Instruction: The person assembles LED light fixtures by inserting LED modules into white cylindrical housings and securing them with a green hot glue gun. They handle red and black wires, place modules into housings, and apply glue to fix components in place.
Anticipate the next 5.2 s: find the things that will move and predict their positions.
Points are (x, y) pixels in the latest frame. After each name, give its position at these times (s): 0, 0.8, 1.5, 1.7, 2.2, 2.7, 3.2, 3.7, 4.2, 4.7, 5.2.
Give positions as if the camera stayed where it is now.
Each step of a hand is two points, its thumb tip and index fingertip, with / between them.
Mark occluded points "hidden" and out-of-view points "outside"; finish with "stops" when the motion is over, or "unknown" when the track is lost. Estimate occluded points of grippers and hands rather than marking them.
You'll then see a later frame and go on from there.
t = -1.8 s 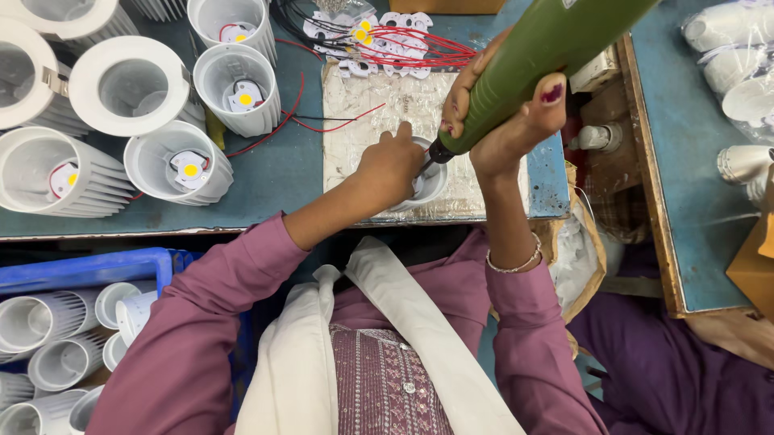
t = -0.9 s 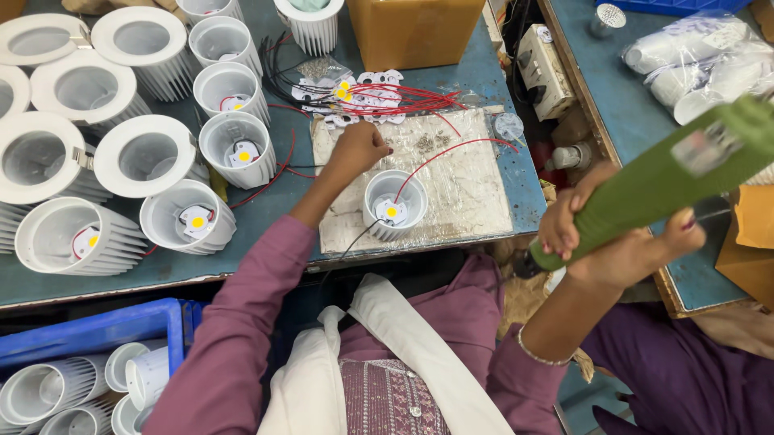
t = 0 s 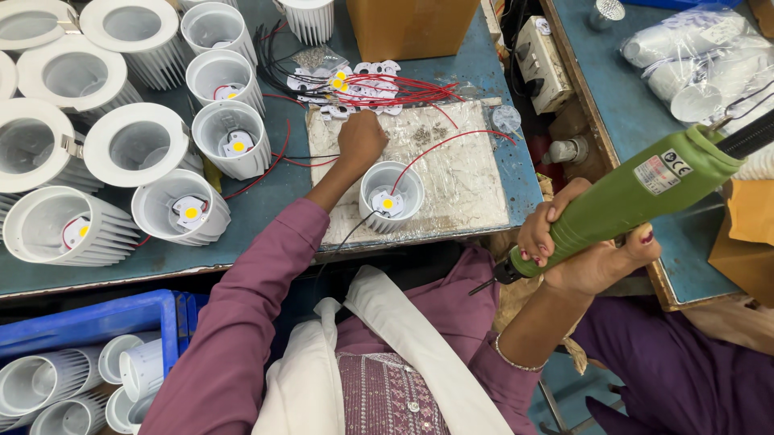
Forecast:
green electric screwdriver: (617, 203) (601, 204) (595, 202) (595, 200) (590, 199) (593, 197) (620, 178) (624, 145) (620, 115) (624, 95) (633, 122)
left hand: (380, 130)/(374, 130) (382, 134)/(375, 127) (386, 134)/(381, 134) (386, 131)/(380, 131) (385, 135)/(381, 133) (395, 131)/(390, 128) (440, 277)/(435, 269) (450, 244)/(441, 237) (462, 218)/(451, 209) (451, 257)/(445, 239) (413, 218)/(377, 154)
right hand: (670, 240)/(561, 223) (647, 236)/(541, 216) (641, 233)/(539, 213) (640, 234)/(538, 214) (630, 231)/(534, 214) (636, 233)/(537, 211) (683, 193)/(586, 171) (701, 180)/(582, 163) (688, 144)/(577, 130) (662, 123)/(568, 111) (752, 150)/(603, 133)

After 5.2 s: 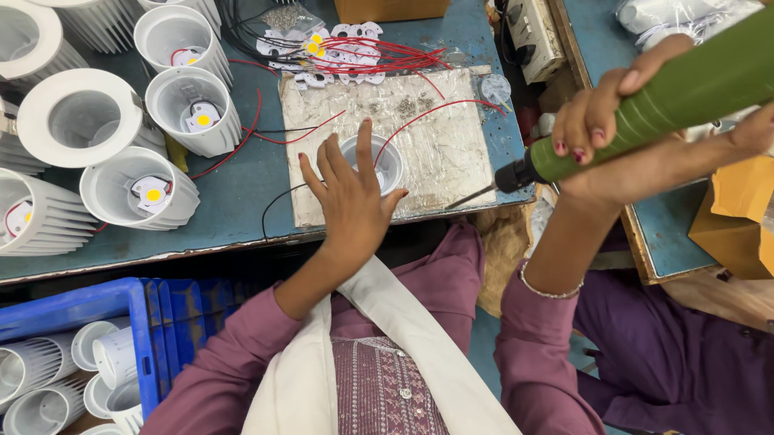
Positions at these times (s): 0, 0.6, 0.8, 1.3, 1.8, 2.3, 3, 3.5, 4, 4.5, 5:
green electric screwdriver: (665, 97) (663, 83) (647, 71) (614, 50) (601, 46) (596, 54) (594, 69) (566, 77) (555, 91) stops
white ribbed housing with wired LED module: (373, 167) (369, 168) (366, 165) (376, 168) (376, 167) (379, 173) (392, 178) (393, 172) stops
left hand: (407, 193)/(368, 123) (402, 200)/(353, 138) (396, 201)/(352, 173) (396, 201)/(356, 157) (355, 201)/(347, 119) (394, 211)/(340, 129) (381, 188)/(393, 168) stops
right hand: outside/(628, 108) outside/(638, 76) (768, 103)/(641, 39) (733, 95)/(567, 49) (711, 87)/(552, 50) (695, 93)/(544, 59) (687, 102)/(547, 73) (657, 110)/(538, 72) (657, 127)/(543, 70) (648, 126)/(537, 72) (651, 121)/(542, 74)

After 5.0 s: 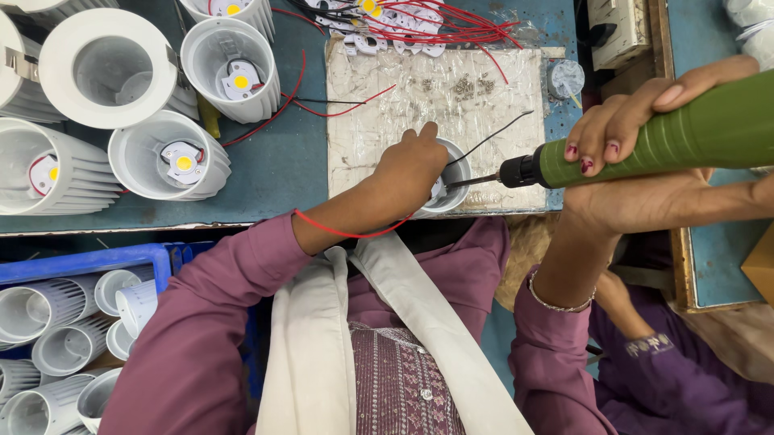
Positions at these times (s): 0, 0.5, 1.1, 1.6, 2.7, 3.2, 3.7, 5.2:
green electric screwdriver: (677, 133) (672, 128) (667, 124) (660, 129) (625, 122) (642, 110) (629, 124) (634, 105)
left hand: (415, 187)/(428, 168) (420, 177)/(432, 169) (427, 179)/(438, 174) (427, 177)/(438, 174) stops
right hand: outside/(664, 108) outside/(651, 113) outside/(639, 111) outside/(631, 121) (717, 198)/(564, 120) (693, 197)/(547, 121) (639, 211)/(527, 126) (692, 187)/(537, 120)

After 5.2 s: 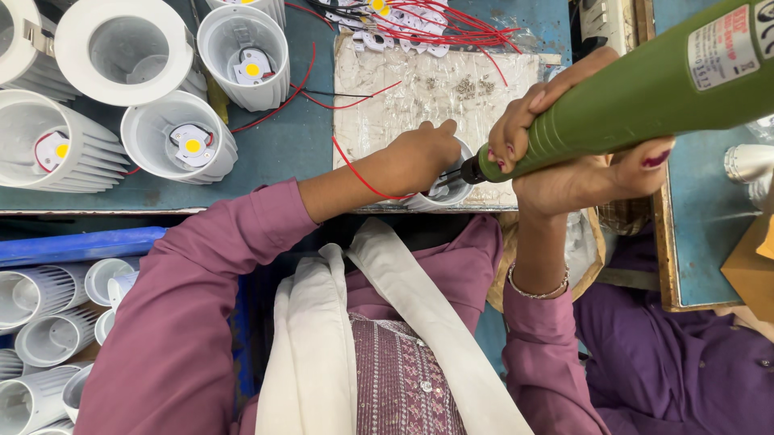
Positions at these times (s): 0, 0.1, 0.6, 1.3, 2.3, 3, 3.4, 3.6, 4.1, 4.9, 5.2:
green electric screwdriver: (635, 97) (633, 96) (632, 103) (625, 103) (615, 111) (633, 102) (652, 93) (643, 92) (610, 80) (585, 64) (607, 52)
left hand: (428, 168)/(438, 164) (428, 169)/(439, 163) (428, 170)/(439, 166) (432, 172)/(444, 172) (427, 170)/(441, 171) (428, 174)/(440, 165) (407, 216)/(401, 114) (433, 224)/(415, 125) (429, 219)/(423, 134) (426, 220)/(426, 136) (426, 221)/(429, 136)
right hand: (687, 171)/(543, 111) (684, 170)/(544, 113) (699, 168)/(557, 110) (676, 171)/(548, 111) (689, 184)/(551, 111) (698, 174)/(563, 106) (733, 157)/(585, 105) (741, 154)/(575, 101) (682, 136)/(550, 82) (496, 96)/(515, 74) (529, 82)/(537, 74)

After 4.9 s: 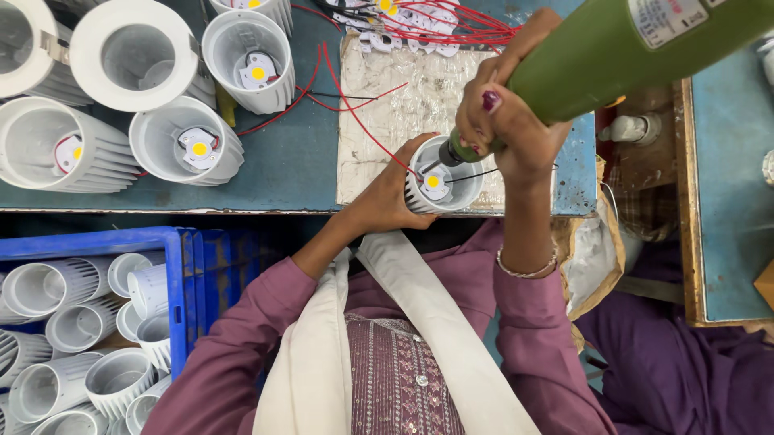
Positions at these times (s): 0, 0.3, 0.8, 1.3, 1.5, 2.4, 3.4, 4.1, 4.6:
green electric screwdriver: (593, 58) (630, 44) (675, 76) (736, 166) (731, 161) (714, 147) outside stops
white ribbed housing with wired LED module: (443, 175) (444, 173) (449, 177) (452, 180) (451, 179) (452, 184) (450, 193) (436, 172) (437, 182)
left hand: (434, 220)/(434, 135) (434, 221)/(436, 135) (436, 219)/(441, 139) (437, 220)/(444, 141) (437, 220)/(444, 140) (438, 223)/(447, 145) (440, 217)/(433, 156) (419, 160)/(425, 131) (416, 178)/(429, 135)
right hand: (494, 94)/(514, 71) (526, 79)/(537, 70) (542, 98)/(552, 84) (621, 152)/(632, 135) (621, 145)/(634, 132) (602, 125)/(635, 109) (463, 201)/(478, 179) (464, 166)/(475, 151) (523, 184)/(520, 158)

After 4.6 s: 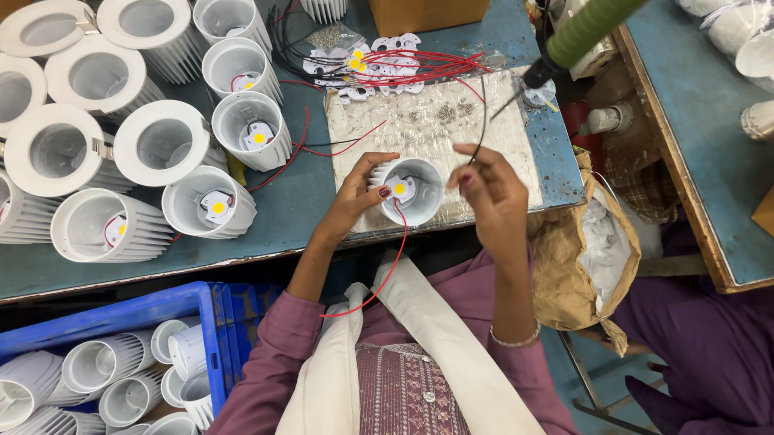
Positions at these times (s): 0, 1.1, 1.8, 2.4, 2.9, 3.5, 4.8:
white ribbed housing with wired LED module: (408, 192) (407, 195) (407, 196) (412, 197) (403, 188) (391, 192) (397, 201)
left hand: (389, 192)/(396, 157) (391, 200)/(397, 160) (398, 205)/(402, 163) (416, 212)/(406, 164) (376, 184)/(383, 153) (309, 66)/(311, 61) (386, 174)/(389, 162)
right hand: (467, 173)/(460, 154) (428, 196)/(435, 193) (421, 199)/(428, 197) (418, 197)/(422, 188) (422, 191)/(429, 162) (419, 196)/(416, 168) (443, 207)/(435, 198)

